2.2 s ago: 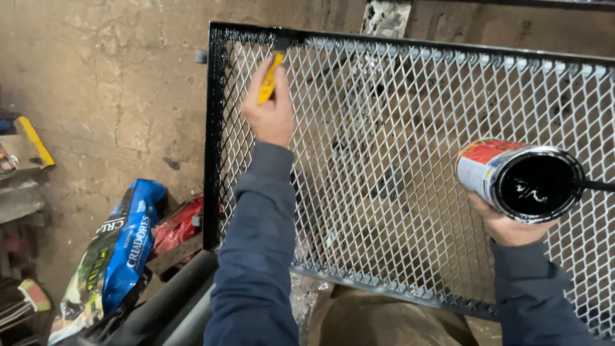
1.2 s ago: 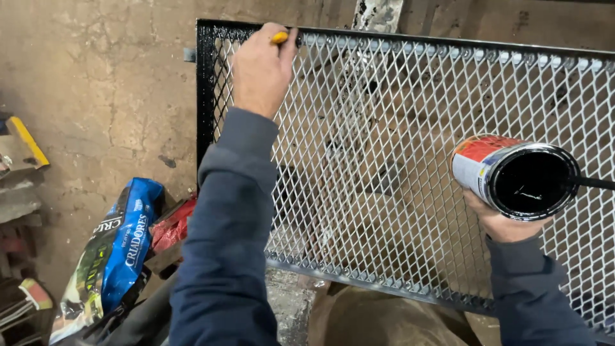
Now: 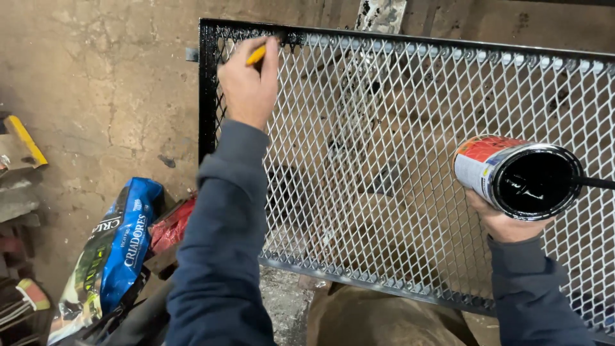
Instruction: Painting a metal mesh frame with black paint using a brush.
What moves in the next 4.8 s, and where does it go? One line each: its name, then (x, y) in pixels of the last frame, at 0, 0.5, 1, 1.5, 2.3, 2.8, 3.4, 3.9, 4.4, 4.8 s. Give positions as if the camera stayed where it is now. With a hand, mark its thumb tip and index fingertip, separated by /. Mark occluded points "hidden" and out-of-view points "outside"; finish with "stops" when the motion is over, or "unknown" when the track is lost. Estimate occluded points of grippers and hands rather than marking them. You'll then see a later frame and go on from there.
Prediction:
yellow-handled paintbrush: (264, 50) (290, 62) (527, 197) (562, 159) (547, 160) (417, 150) (295, 62) (296, 51) (317, 42) (316, 47)
open can of black paint: (519, 178) (517, 173) (496, 166) (494, 155) (491, 159) (523, 160) (559, 163) (560, 163) (563, 162) (560, 167)
left hand: (267, 41)/(262, 38) (286, 61)/(285, 52) (515, 201)/(529, 184) (558, 170)/(573, 151) (548, 161)/(552, 150) (375, 141)/(388, 148) (297, 64)/(291, 56) (302, 48)/(297, 44) (325, 37)/(317, 34) (328, 37)/(320, 33)
right hand: (468, 194)/(522, 159) (467, 191)/(519, 152) (477, 176)/(510, 144) (465, 174)/(536, 137) (466, 172)/(534, 140) (484, 180)/(536, 143) (501, 176)/(573, 146) stops

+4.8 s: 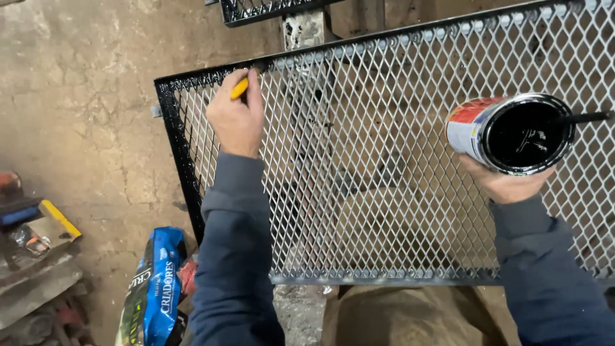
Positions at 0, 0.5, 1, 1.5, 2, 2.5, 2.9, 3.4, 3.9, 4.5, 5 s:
yellow-handled paintbrush: (245, 84) (226, 98) (210, 101) (231, 98) (256, 98) (257, 60) (264, 43) (259, 63) (211, 97) (231, 97) (266, 91)
left hand: (252, 72)/(245, 71) (233, 103)/(225, 92) (214, 104)/(204, 96) (235, 97)/(227, 90) (259, 102)/(252, 93) (268, 55)/(256, 62) (276, 38)/(264, 46) (264, 58)/(254, 59) (211, 96)/(209, 92) (232, 94)/(227, 86) (267, 95)/(256, 82)
right hand: (461, 155)/(517, 108) (463, 153)/(520, 108) (460, 153)/(515, 109) (460, 153)/(511, 111) (460, 154)/(511, 109) (460, 153)/(518, 110) (458, 154)/(516, 110) (456, 152)/(512, 110) (456, 153)/(510, 110) (455, 154)/(504, 110) (459, 154)/(521, 111)

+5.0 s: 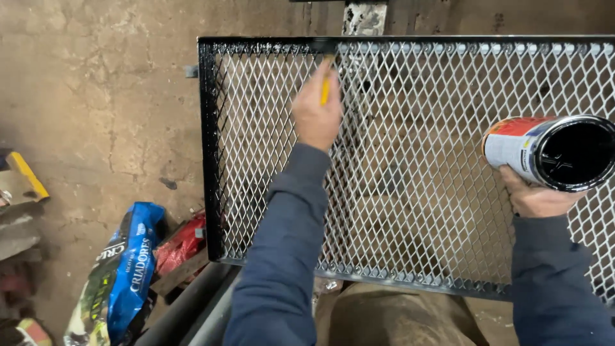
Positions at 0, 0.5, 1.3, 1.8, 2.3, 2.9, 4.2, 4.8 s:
yellow-handled paintbrush: (327, 73) (307, 62) (462, 113) (563, 145) (541, 135) (499, 137) (304, 49) (316, 53)
open can of black paint: (550, 153) (545, 150) (489, 146) (486, 141) (486, 139) (485, 142) (559, 135) (551, 142)
left hand: (327, 77)/(319, 62) (310, 61)/(307, 48) (459, 123)/(452, 102) (566, 151)/(569, 138) (549, 140)/(547, 127) (499, 143)/(498, 130) (313, 44)/(308, 43) (332, 44)/(325, 44)
right hand: (497, 168)/(568, 134) (494, 165)/(556, 136) (455, 167)/(525, 137) (459, 160)/(530, 125) (461, 159)/(531, 122) (458, 165)/(526, 130) (525, 154)/(598, 130) (536, 165)/(602, 139)

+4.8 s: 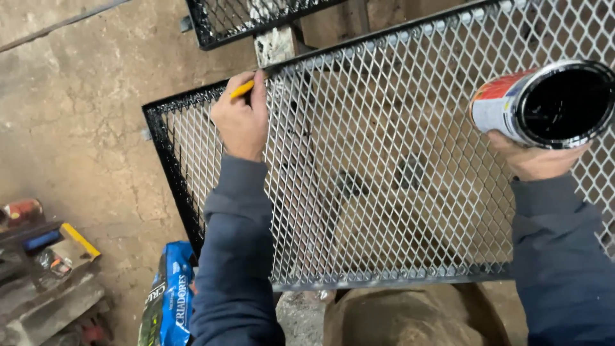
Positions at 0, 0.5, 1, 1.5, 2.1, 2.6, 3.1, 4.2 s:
yellow-handled paintbrush: (250, 85) (259, 72) (254, 66) (245, 63) (220, 115) (234, 121) (222, 122) (501, 101)
open can of black paint: (544, 105) (555, 100) (547, 111) (553, 114) (546, 120) (547, 114) (518, 115) (472, 109)
left hand: (263, 71)/(257, 72) (265, 67)/(257, 72) (265, 60)/(253, 65) (255, 61)/(242, 66) (231, 109)/(222, 100) (239, 117)/(227, 105) (222, 129)/(218, 110) (498, 115)/(504, 91)
right hand: (531, 135)/(608, 87) (490, 131)/(551, 85) (493, 135)/(562, 90) (497, 137)/(577, 93) (491, 146)/(590, 112) (500, 142)/(590, 114) (468, 142)/(527, 98) (434, 139)/(524, 85)

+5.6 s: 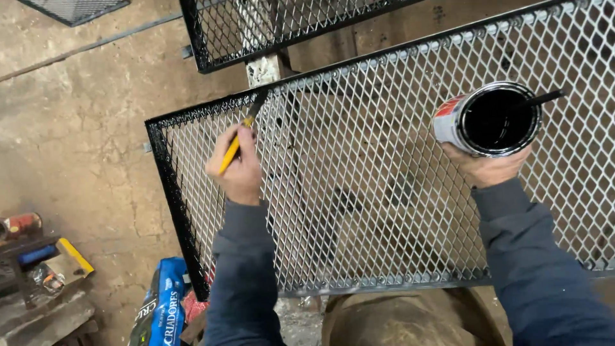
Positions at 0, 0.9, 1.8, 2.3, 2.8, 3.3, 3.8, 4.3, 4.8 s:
yellow-handled paintbrush: (243, 132) (277, 102) (277, 83) (253, 94) (251, 105) (243, 108) (269, 88) (261, 77) (267, 118)
open can of black paint: (488, 119) (495, 120) (498, 117) (506, 121) (524, 111) (543, 118) (547, 114) stops
left hand: (241, 130)/(240, 126) (285, 94)/(280, 88) (285, 81)/(278, 84) (259, 82)/(259, 86) (253, 99)/(251, 96) (245, 98)/(248, 98) (273, 85)/(269, 86) (269, 80)/(265, 79) (275, 118)/(269, 107)
right hand: (442, 144)/(493, 104) (451, 142)/(507, 101) (449, 144)/(504, 103) (460, 141)/(518, 103) (480, 137)/(542, 100) (495, 141)/(564, 97) (497, 141)/(567, 94) (497, 138)/(573, 90) (497, 137)/(568, 91)

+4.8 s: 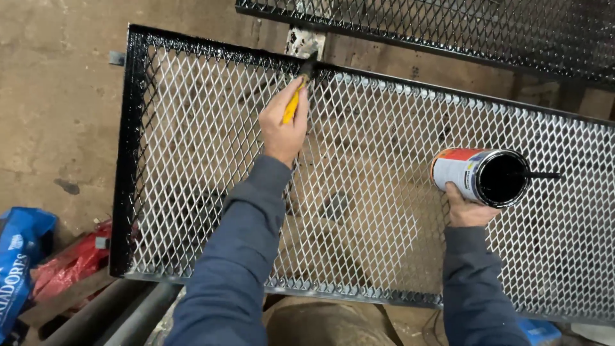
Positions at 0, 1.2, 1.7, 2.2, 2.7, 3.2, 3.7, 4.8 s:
yellow-handled paintbrush: (299, 91) (261, 74) (256, 70) (202, 53) (317, 79) (433, 153) (477, 159) (422, 148)
open can of black paint: (481, 176) (488, 179) (481, 176) (478, 174) (469, 171) (423, 158) (417, 157) (413, 158)
left hand: (308, 96)/(306, 82) (272, 71)/(269, 65) (271, 71)/(260, 58) (215, 49)/(213, 44) (321, 82)/(316, 72) (427, 150)/(426, 132) (477, 166)/(482, 154) (424, 152)/(421, 145)
right hand: (448, 185)/(497, 168) (455, 181)/(505, 169) (448, 181)/(496, 168) (447, 179)/(497, 173) (436, 179)/(484, 169) (394, 168)/(443, 150) (393, 168)/(450, 151) (389, 172)/(440, 152)

